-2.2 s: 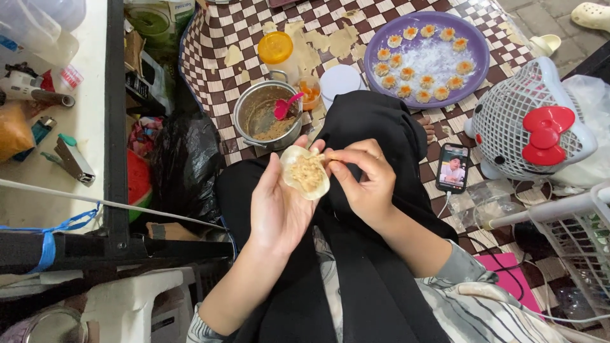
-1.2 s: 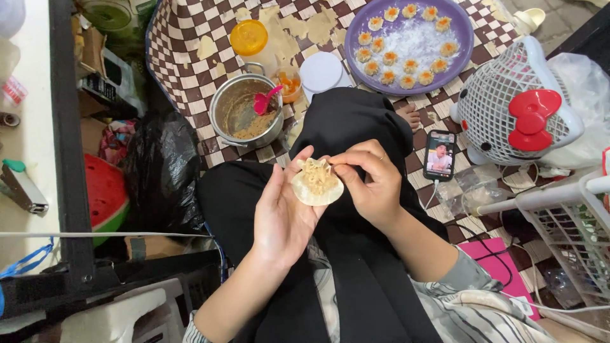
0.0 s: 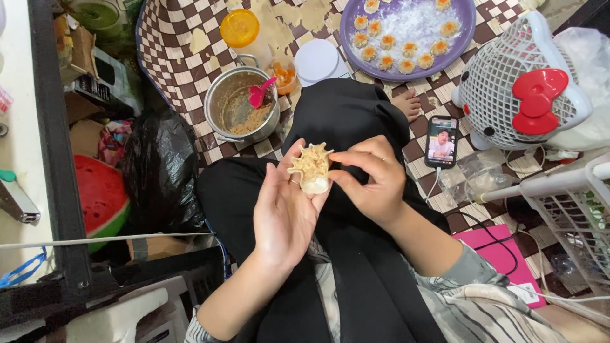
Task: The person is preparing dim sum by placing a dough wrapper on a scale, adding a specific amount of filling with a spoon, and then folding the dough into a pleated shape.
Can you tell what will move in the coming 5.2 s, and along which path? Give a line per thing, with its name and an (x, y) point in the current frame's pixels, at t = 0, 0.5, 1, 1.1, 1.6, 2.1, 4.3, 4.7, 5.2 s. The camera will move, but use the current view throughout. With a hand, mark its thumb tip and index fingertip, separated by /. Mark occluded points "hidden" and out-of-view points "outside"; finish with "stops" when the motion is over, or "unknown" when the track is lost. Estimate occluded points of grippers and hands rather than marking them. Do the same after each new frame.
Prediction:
pleated dim sum dumpling: (312, 167) (312, 163) (312, 161) (316, 162) (316, 162) (316, 161) (204, 133) (212, 126) (210, 117)
left hand: (266, 164)/(301, 141) (266, 162)/(304, 142) (266, 162)/(301, 138) (271, 164)/(306, 140) (276, 164)/(304, 141) (299, 167)/(305, 137) (192, 134)/(199, 127) (201, 128)/(205, 120) (198, 118)/(204, 109)
right hand: (327, 170)/(332, 156) (324, 170)/(329, 158) (325, 173)/(331, 159) (329, 164)/(332, 160) (325, 166)/(333, 157) (332, 165)/(335, 159) (265, 35)/(266, 33) (255, 107)/(264, 95) (247, 97)/(247, 98)

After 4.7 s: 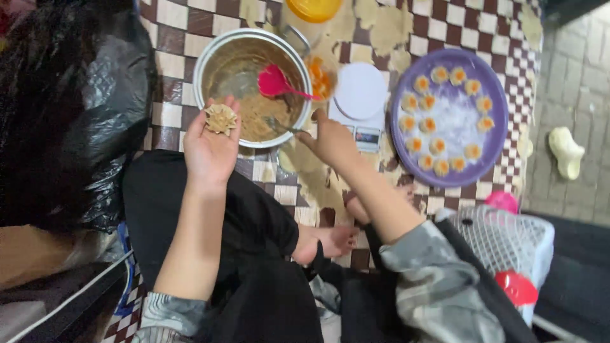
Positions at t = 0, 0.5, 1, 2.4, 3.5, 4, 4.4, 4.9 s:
pleated dim sum dumpling: (220, 118) (224, 102) (228, 108) (240, 117) (246, 116) (253, 121) (257, 125) (265, 133)
metal fork: (283, 129) (281, 121) (279, 113) (256, 101) hidden hidden hidden hidden
left hand: (201, 111)/(211, 97) (203, 90)/(218, 78) (206, 97)/(223, 83) (219, 101)/(235, 93) (229, 104)/(247, 94) (239, 102)/(259, 95) (250, 106)/(268, 101) (261, 114)/(279, 111)
right hand: (299, 135)/(314, 121) (293, 108)/(290, 106) (303, 117)/(321, 126) (279, 104)/(300, 110) (273, 119)/(270, 111) (263, 114)/(260, 112) (267, 111)/(263, 108) (262, 114)/(257, 111)

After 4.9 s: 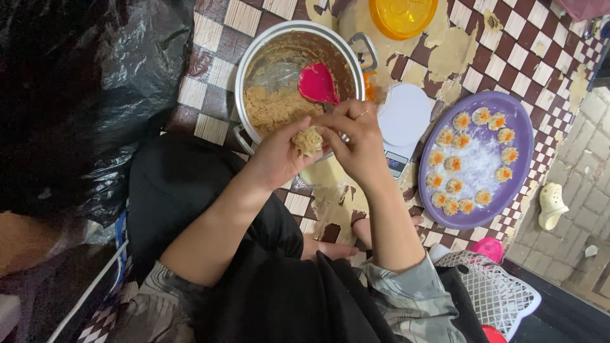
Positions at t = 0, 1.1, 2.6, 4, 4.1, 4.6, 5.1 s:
pleated dim sum dumpling: (307, 141) (311, 119) (314, 128) (268, 105) (271, 104) (281, 108) (284, 111)
metal fork: hidden hidden hidden (335, 109) (321, 116) (307, 128) (311, 126)
left hand: (303, 115)/(319, 114) (298, 106)/(317, 95) (300, 105)/(323, 102) (242, 87)/(263, 80) (246, 86)/(267, 79) (267, 91)/(284, 82) (268, 91)/(287, 82)
right hand: (319, 126)/(315, 121) (326, 130)/(330, 123) (328, 133)/(331, 130) (361, 138)/(364, 131) (353, 147)/(351, 137) (337, 153)/(334, 147) (342, 147)/(340, 142)

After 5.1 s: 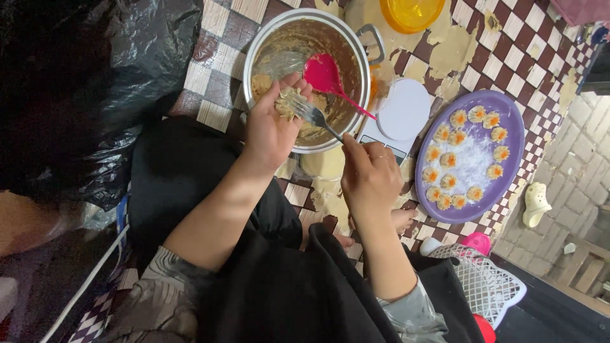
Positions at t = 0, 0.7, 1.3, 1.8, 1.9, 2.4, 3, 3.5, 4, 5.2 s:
pleated dim sum dumpling: (290, 103) (293, 107) (295, 107) (297, 102) (296, 101) (293, 104) (284, 111) (303, 110) (317, 116) (326, 127)
metal fork: (318, 119) (327, 109) (345, 112) (314, 123) (312, 124) (322, 116) (325, 121) hidden hidden hidden
left hand: (274, 81)/(294, 74) (278, 79)/(300, 68) (282, 82)/(299, 71) (276, 79)/(299, 67) (275, 80)/(299, 66) (274, 82)/(297, 70) (263, 77)/(284, 80) (276, 86)/(307, 84) (294, 100)/(322, 90) (306, 114)/(332, 108)
right hand: (349, 142)/(347, 136) (361, 135)/(355, 131) (373, 143)/(369, 138) (351, 150)/(344, 143) (346, 149)/(340, 144) (355, 142)/(349, 138) (346, 141)/(348, 138) (305, 131)/(316, 125) (335, 134)/(342, 132) (322, 144)/(327, 147)

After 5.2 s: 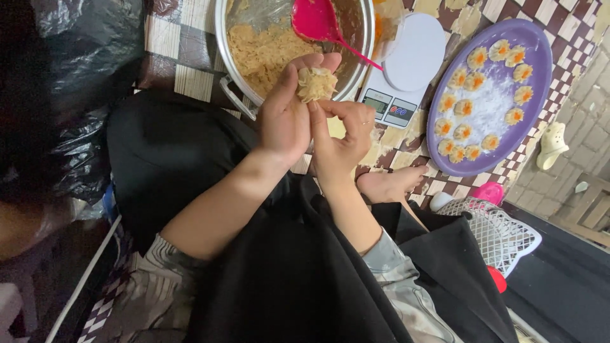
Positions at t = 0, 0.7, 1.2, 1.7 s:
pleated dim sum dumpling: (315, 84) (325, 85) (320, 91) (252, 54)
left hand: (290, 70)/(320, 60) (306, 74)/(330, 58) (303, 75)/(319, 57) (224, 37)/(241, 36)
right hand: (313, 106)/(319, 108) (331, 105)/(339, 95) (330, 110)/(335, 104) (333, 105)/(342, 82)

